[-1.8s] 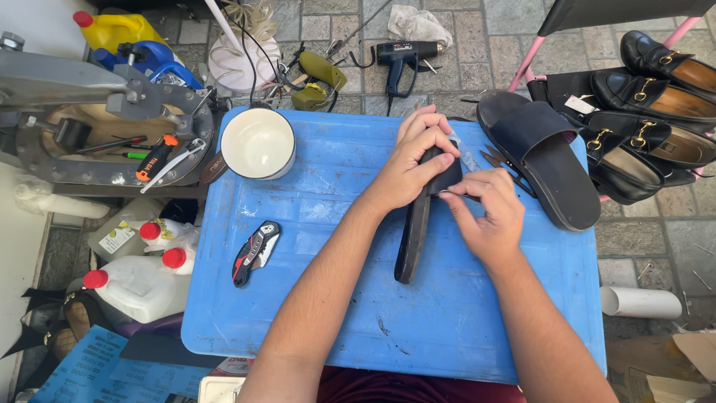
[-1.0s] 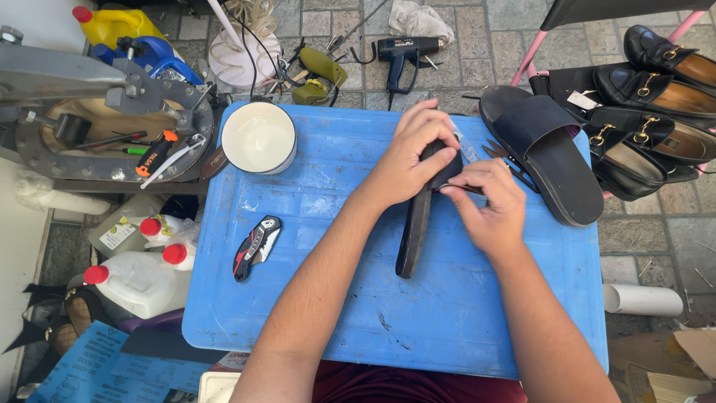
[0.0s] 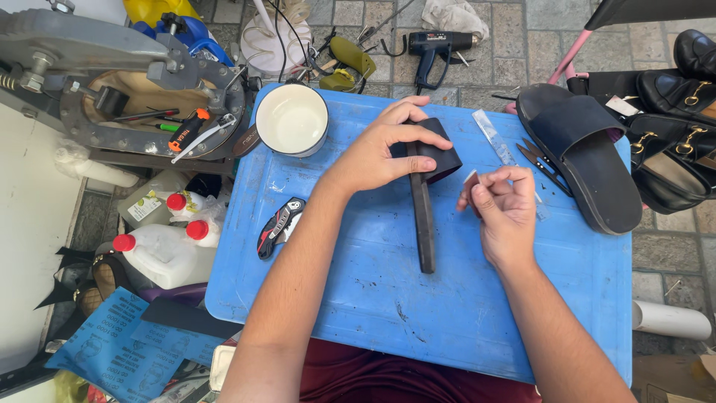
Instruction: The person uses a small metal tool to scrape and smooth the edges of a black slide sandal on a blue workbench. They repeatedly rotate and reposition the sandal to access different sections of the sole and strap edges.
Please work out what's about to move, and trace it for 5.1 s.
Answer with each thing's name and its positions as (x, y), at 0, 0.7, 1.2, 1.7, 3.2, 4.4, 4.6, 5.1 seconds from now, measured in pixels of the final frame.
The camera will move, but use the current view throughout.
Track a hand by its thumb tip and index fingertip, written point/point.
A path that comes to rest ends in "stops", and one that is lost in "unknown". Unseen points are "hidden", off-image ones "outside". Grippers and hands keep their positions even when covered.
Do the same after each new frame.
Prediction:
black slide sandal: (423, 185) (432, 179) stops
small folded piece of reddish-brown sandpaper: (472, 179) (459, 165) (458, 163) (455, 166) (464, 163) (471, 171) (459, 164) (461, 165)
left hand: (434, 172)/(445, 148) (448, 162)/(438, 149) (448, 160)/(438, 149) (448, 163)/(438, 151) (452, 160)/(456, 145) (452, 145)/(448, 127) stops
right hand: (477, 187)/(494, 179) (458, 161)/(471, 162) (453, 166)/(466, 164) (449, 170)/(460, 166) (469, 161)/(473, 161) (464, 173)/(473, 164) (457, 167)/(467, 159) (459, 165)/(465, 161)

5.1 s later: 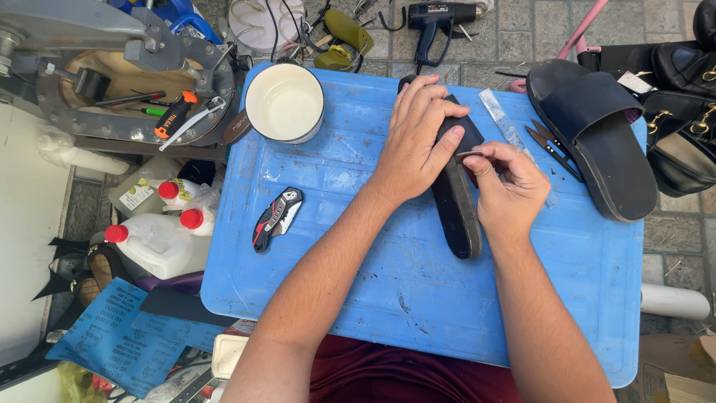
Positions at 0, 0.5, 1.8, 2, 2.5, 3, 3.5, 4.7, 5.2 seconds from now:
black slide sandal: (445, 169) (445, 169) (445, 169) (444, 167) (442, 167) (444, 168) (450, 171) (431, 172) (429, 172)
small folded piece of reddish-brown sandpaper: (472, 154) (478, 151) (469, 158) (469, 156) (473, 150) (476, 150) (477, 148) (502, 157) (477, 164)
left hand: (461, 131)/(461, 111) (457, 132)/(460, 112) (455, 132)/(461, 110) (455, 131)/(459, 111) (455, 131)/(457, 110) (455, 133)/(457, 112) (457, 135)/(459, 112) (399, 133)/(415, 113) (447, 170)/(459, 132)
right hand: (470, 155)/(477, 150) (479, 150)/(484, 149) (466, 154)/(472, 152) (466, 156)/(472, 155) (474, 152)/(479, 152) (480, 152)/(484, 150) (478, 154)/(485, 151) (507, 152)/(515, 146) (478, 169)/(483, 163)

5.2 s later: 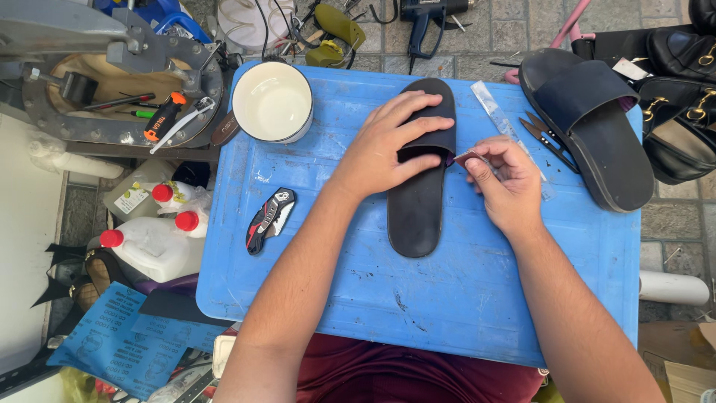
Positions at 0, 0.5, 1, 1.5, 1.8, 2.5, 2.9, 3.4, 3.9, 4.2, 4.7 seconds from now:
small folded piece of reddish-brown sandpaper: (469, 157) (467, 149) (465, 153) (464, 156) (464, 146) (462, 151) (459, 148) (458, 146) (458, 152) (459, 144) (460, 155)
left hand: (437, 164)/(448, 125) (440, 148)/(449, 120) (444, 148)/(450, 121) (438, 147)/(447, 122) stops
right hand: (471, 162)/(475, 155) (458, 151)/(467, 141) (458, 151)/(468, 144) (454, 158)/(465, 151) (457, 147)/(466, 141) (453, 153)/(471, 149) (454, 151)/(468, 147) (453, 151)/(468, 148) (451, 156)/(467, 155) (455, 145)/(472, 146) (453, 158)/(470, 158)

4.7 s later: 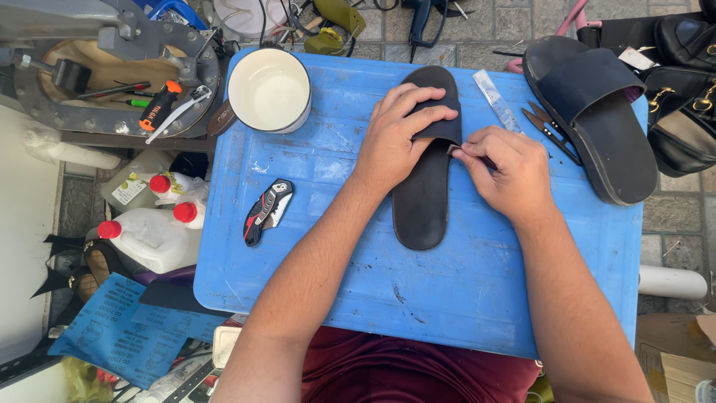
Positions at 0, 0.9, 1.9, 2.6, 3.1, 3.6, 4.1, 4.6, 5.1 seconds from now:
small folded piece of reddish-brown sandpaper: (461, 149) (470, 143) (461, 136) (461, 136) (467, 144) (461, 139) (464, 148) (464, 145) (489, 141)
right hand: (454, 152)/(471, 152) (469, 148)/(476, 143) (460, 141)/(471, 137) (460, 140)/(474, 138) (470, 148)/(479, 147) (461, 142)/(472, 145) (464, 150)/(478, 154) (463, 147)/(473, 151) (489, 141)/(498, 140)

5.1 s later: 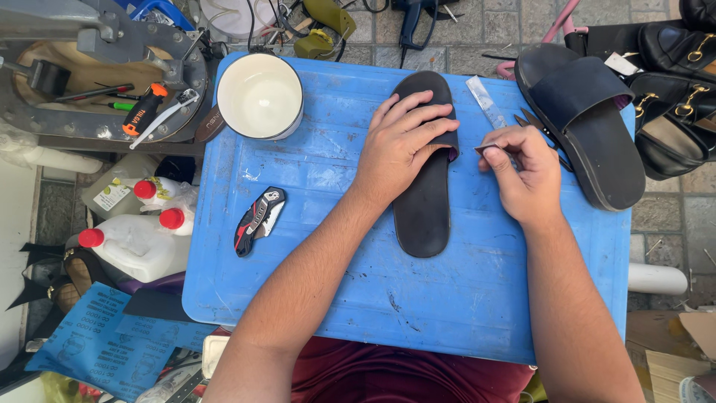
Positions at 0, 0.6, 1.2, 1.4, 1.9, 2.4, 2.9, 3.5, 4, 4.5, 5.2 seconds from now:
small folded piece of reddish-brown sandpaper: (487, 149) (468, 156) (468, 155) (468, 162) (468, 157) (463, 161) (464, 160) (485, 155) (469, 159) stops
right hand: (487, 149)/(495, 148) (460, 157)/(473, 154) (460, 156)/(471, 154) (458, 164)/(468, 160) (458, 159)/(469, 155) (454, 164)/(464, 160) (456, 162)/(468, 160) (476, 155)/(487, 153) (461, 159)/(471, 154) (462, 166)/(468, 161) (464, 159)/(472, 157)

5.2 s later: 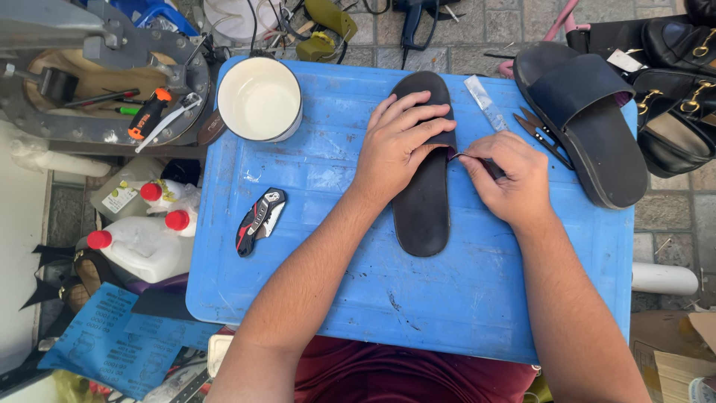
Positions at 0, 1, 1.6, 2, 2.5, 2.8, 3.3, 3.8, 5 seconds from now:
small folded piece of reddish-brown sandpaper: (468, 157) (464, 163) (463, 166) (463, 161) (463, 161) (460, 164) (463, 166) (486, 154) (464, 180)
left hand: (445, 146)/(451, 124) (444, 147)/(451, 124) (444, 147)/(451, 125) (444, 146)/(450, 123) (444, 147)/(449, 126) (441, 149)/(449, 126) (443, 148)/(449, 127) (427, 123)/(433, 103) (446, 159)/(458, 140)
right hand: (461, 157)/(469, 155) (457, 162)/(465, 161) (455, 171)/(463, 170) (460, 161)/(468, 162) (459, 163)/(465, 163) (455, 171)/(461, 170) (456, 170)/(463, 168) (488, 153)/(496, 150) (459, 181)/(469, 180)

